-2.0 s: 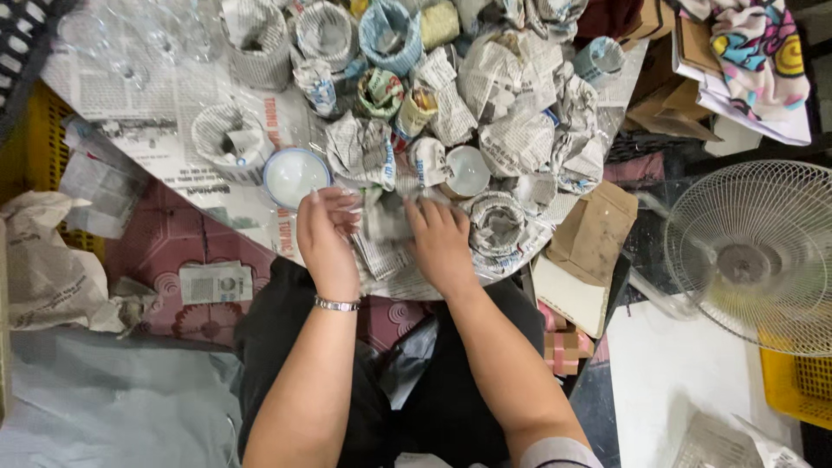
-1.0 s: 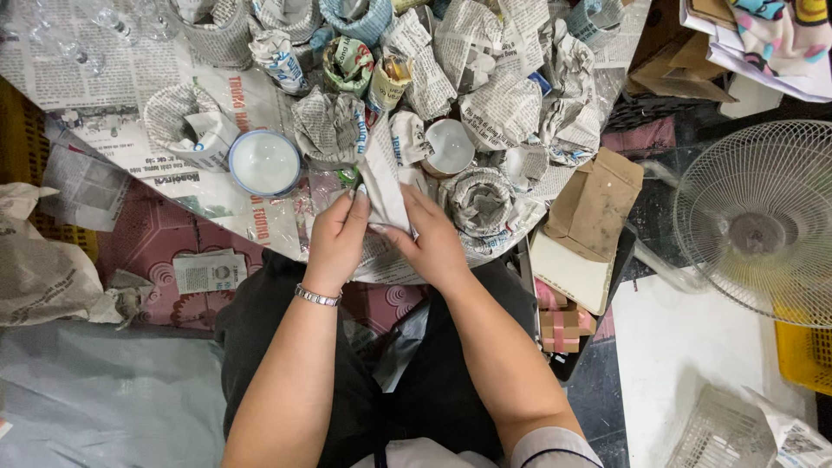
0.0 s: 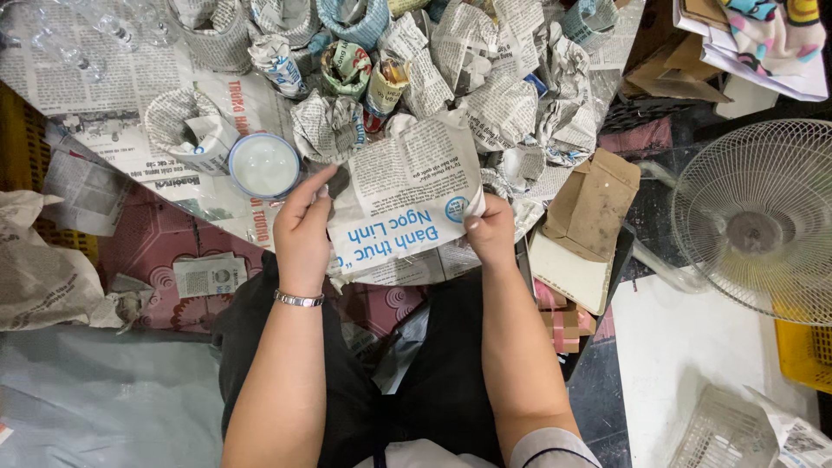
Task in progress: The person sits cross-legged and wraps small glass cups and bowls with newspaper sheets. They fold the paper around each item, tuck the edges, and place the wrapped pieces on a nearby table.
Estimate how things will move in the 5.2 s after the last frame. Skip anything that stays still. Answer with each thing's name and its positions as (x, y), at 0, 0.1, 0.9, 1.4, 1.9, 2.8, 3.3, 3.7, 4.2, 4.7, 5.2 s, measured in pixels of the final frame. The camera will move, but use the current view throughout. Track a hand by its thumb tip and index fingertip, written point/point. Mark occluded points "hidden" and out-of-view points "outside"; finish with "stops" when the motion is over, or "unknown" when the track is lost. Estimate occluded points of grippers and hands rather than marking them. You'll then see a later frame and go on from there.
newspaper sheet with blue "Đánh thức Ngọc Linh" headline: (403, 195) (406, 197) (411, 193) (408, 200) (364, 185) (367, 198) (397, 243) (449, 298) (513, 390) (482, 335) (455, 344)
left hand: (326, 196)/(329, 170) (324, 194)/(333, 170) (420, 243)/(413, 217) (355, 210)/(370, 216) (342, 196)/(344, 192) (369, 217)/(374, 206) (313, 193)/(322, 189) (382, 248)/(375, 229) (472, 410)/(479, 393) (508, 403)/(529, 340) (512, 403)/(533, 341)
right hand: (473, 221)/(458, 213) (477, 224)/(461, 215) (426, 212)/(425, 228) (468, 199)/(458, 210) (460, 222)/(470, 156) (394, 245)/(402, 188) (487, 233)/(477, 220) (543, 288)/(531, 306) (562, 341)/(565, 327) (535, 282)/(556, 222) (425, 174)/(443, 164)

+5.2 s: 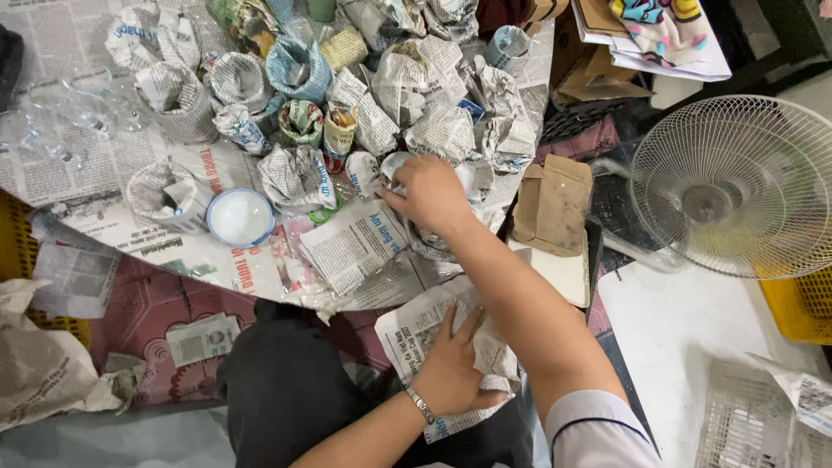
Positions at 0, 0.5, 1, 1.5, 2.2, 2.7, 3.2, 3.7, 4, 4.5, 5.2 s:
brown ceramic cup with white inside: (398, 168) (397, 159) (414, 201) (483, 364) (468, 377) (472, 379) (472, 383) (461, 390) (464, 392) (462, 407) (463, 409)
newspaper sheet with blue "Đánh thức Ngọc Linh" headline: (442, 351) (444, 349) (448, 342) (459, 364) (439, 377) (440, 373) (461, 349) (448, 376) (439, 382) (434, 387) (432, 369)
left hand: (506, 398)/(513, 333) (503, 391)/(488, 346) (491, 387)/(501, 340) (488, 428)/(489, 339) (475, 413)/(444, 350) (477, 410)/(457, 352) (478, 413)/(460, 355) (467, 410)/(451, 349) (467, 416)/(457, 371) outside/(426, 398) (444, 427)/(445, 416)
right hand: (385, 198)/(400, 188) (396, 188)/(402, 188) (435, 240)/(429, 228) (501, 395)/(493, 386) (485, 412)/(480, 393) (497, 355)/(546, 319) (530, 348)/(526, 335) (482, 436)/(480, 400) (486, 452)/(473, 393) (479, 417)/(470, 401) (471, 439)/(468, 405)

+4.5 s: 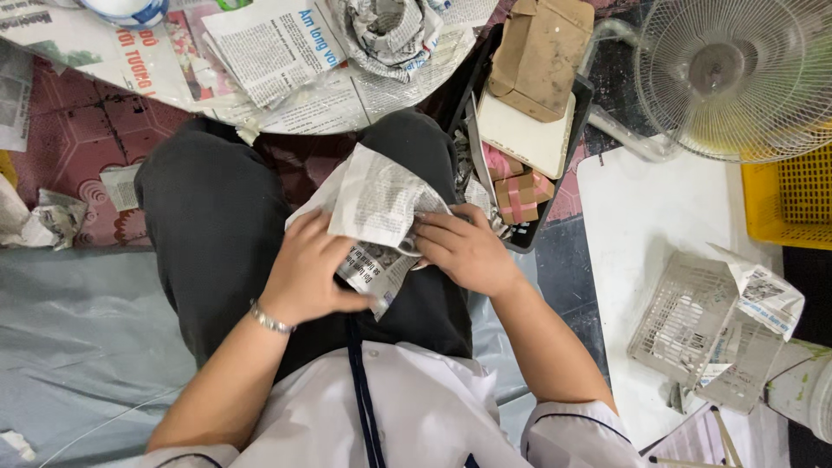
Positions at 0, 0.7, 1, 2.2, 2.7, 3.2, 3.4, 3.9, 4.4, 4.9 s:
brown ceramic cup with white inside: (406, 241) (404, 239) (412, 226) (419, 218) (423, 223) (415, 236) stops
newspaper sheet with blue "Đánh thức Ngọc Linh" headline: (378, 221) (375, 198) (386, 190) (405, 233) (401, 232) (396, 230) (394, 230) (389, 210) (395, 199) (385, 205)
left hand: (377, 303)/(368, 231) (383, 258)/(385, 247) (391, 239)/(401, 227) (430, 265)/(403, 208) (421, 263)/(410, 188) (418, 271)/(408, 185) (398, 294)/(389, 198) (383, 284)/(388, 275) (393, 260)/(393, 251) (405, 271)/(407, 237)
right hand: (425, 256)/(417, 239) (413, 274)/(412, 239) (440, 267)/(428, 229) (489, 266)/(480, 256) (427, 289)/(431, 248) (441, 269)/(426, 244) (431, 262)/(427, 243) (416, 271)/(421, 243) (421, 263)/(418, 245) (417, 263)/(427, 234)

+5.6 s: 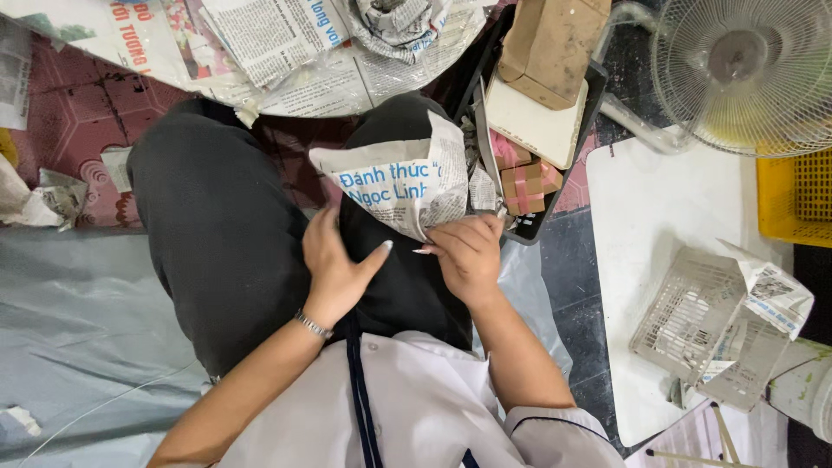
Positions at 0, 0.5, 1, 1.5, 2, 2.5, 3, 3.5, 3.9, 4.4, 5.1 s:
brown ceramic cup with white inside: (418, 229) (417, 225) (418, 226) (422, 231) (424, 228) (411, 222) (415, 223) (410, 225) (407, 226) (402, 228) (402, 213)
newspaper sheet with blue "Đánh thức Ngọc Linh" headline: (400, 185) (404, 185) (429, 195) (431, 193) (429, 203) (411, 220) (415, 221) (413, 209) (405, 206) (402, 228) (402, 213)
left hand: (383, 247)/(342, 211) (390, 214)/(402, 202) (402, 225)/(429, 210) (421, 229)/(415, 216) (411, 229)/(401, 226) (377, 214)/(393, 216) (414, 207)/(424, 199) (419, 204)/(428, 204) (416, 196)/(426, 198) (373, 170)/(420, 163) (410, 217)/(401, 174)
right hand: (424, 248)/(429, 234) (414, 253)/(418, 239) (411, 258)/(416, 241) (419, 267)/(427, 245) (425, 217)/(422, 186) (417, 240)/(409, 207) (406, 245)/(418, 237) (399, 276)/(406, 244) (394, 264)/(397, 241) (386, 252)/(381, 205) (420, 214)/(413, 174)

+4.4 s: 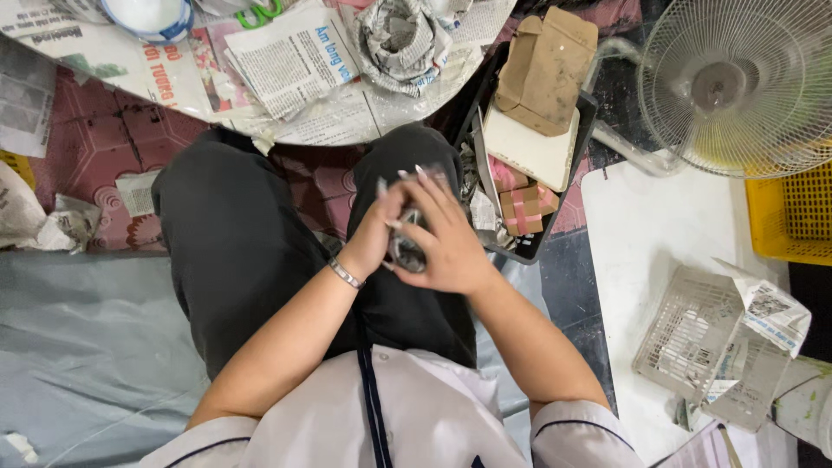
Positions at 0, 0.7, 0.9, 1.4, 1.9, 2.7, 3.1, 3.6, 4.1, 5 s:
brown ceramic cup with white inside: (410, 241) (411, 225) (417, 223) (434, 228) (427, 228) (432, 234) (428, 233) (423, 231) (407, 229) (324, 24)
newspaper sheet with blue "Đánh thức Ngọc Linh" headline: (410, 241) (411, 225) (417, 221) (434, 228) (427, 228) (432, 234) (428, 225) (423, 228) (407, 229) (324, 24)
left hand: (383, 186)/(425, 180) (418, 229)/(409, 189) (411, 222)/(423, 192) (435, 224)/(443, 184) (417, 206)/(433, 198) (425, 216)/(445, 190) (432, 210)/(444, 217) (416, 198)/(436, 208) (384, 182)/(416, 166) (266, 61)/(280, 56)
right hand: (394, 263)/(391, 218) (428, 226)/(420, 190) (421, 220)/(434, 179) (425, 254)/(455, 220) (444, 240)/(465, 205) (409, 256)/(436, 252) (394, 293)/(407, 256) (387, 271)/(406, 250) (386, 262)/(409, 201) (318, 49)/outside

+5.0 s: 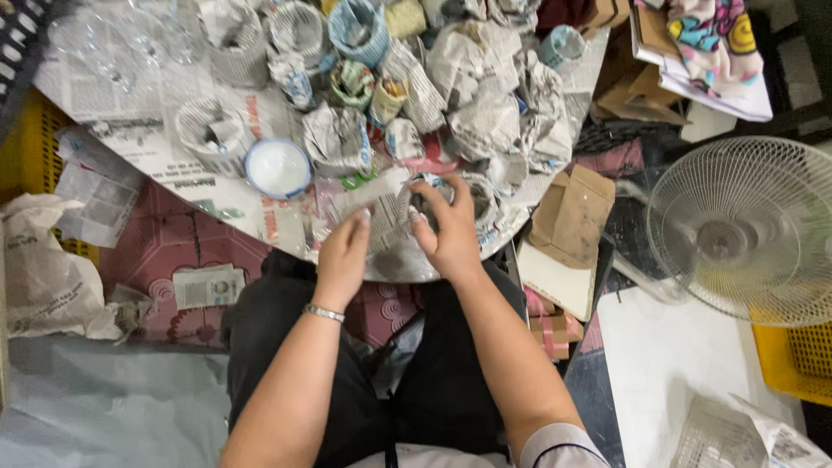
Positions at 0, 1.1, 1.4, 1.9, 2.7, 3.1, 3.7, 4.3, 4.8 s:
brown ceramic cup with white inside: (428, 211) (324, 119) stops
newspaper sheet with blue "Đánh thức Ngọc Linh" headline: (428, 211) (324, 119) stops
folded newspaper sheet with blue "Ấm lòng" headline: (374, 208) (374, 208) (374, 208) (373, 217) (384, 223) (391, 214) (405, 249) (385, 209) (384, 226)
left hand: (365, 221)/(370, 209) (382, 255)/(370, 211) (384, 260)/(384, 216) (340, 229)/(320, 220) (358, 219)/(348, 213) (342, 210)/(347, 190) (362, 234)/(377, 204) (352, 222)/(344, 220) (351, 262)/(353, 249)
right hand: (414, 221)/(417, 186) (407, 221)/(419, 180) (400, 245)/(397, 218) (366, 268)/(383, 203) (393, 238)/(394, 226) (441, 229)/(440, 226) (457, 248)/(444, 225) (444, 253)/(461, 233) (398, 278)/(421, 259)

